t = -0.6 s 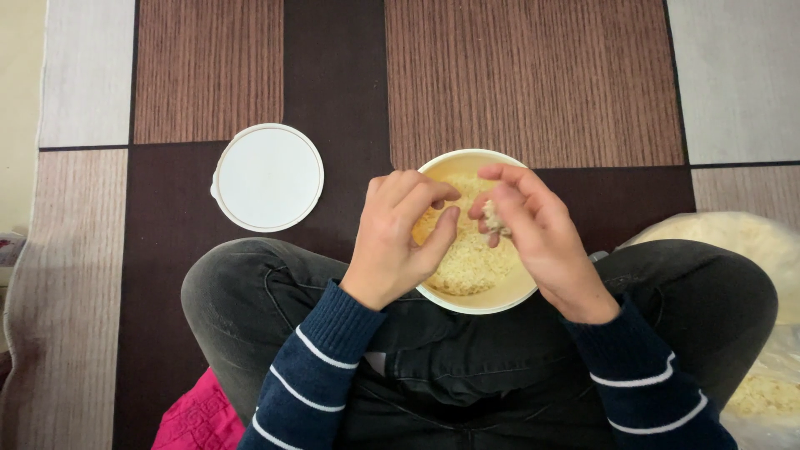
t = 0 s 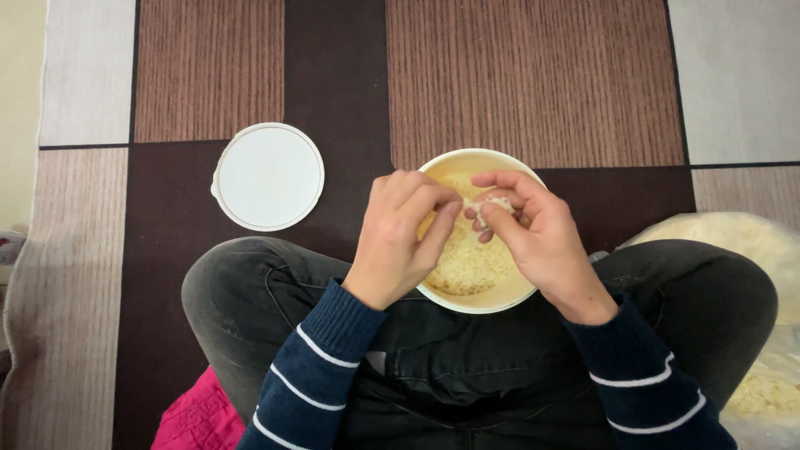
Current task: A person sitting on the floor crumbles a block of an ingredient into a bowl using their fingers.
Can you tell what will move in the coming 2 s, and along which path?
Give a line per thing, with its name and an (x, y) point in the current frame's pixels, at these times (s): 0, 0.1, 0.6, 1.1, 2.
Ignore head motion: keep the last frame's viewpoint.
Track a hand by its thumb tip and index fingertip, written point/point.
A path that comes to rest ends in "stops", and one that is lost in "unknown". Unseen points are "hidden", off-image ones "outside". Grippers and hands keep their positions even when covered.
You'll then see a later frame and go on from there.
right hand: (485, 211)/(476, 179) (486, 208)/(478, 177) (471, 218)/(462, 215) (475, 210)/(467, 210) (475, 217)/(471, 214)

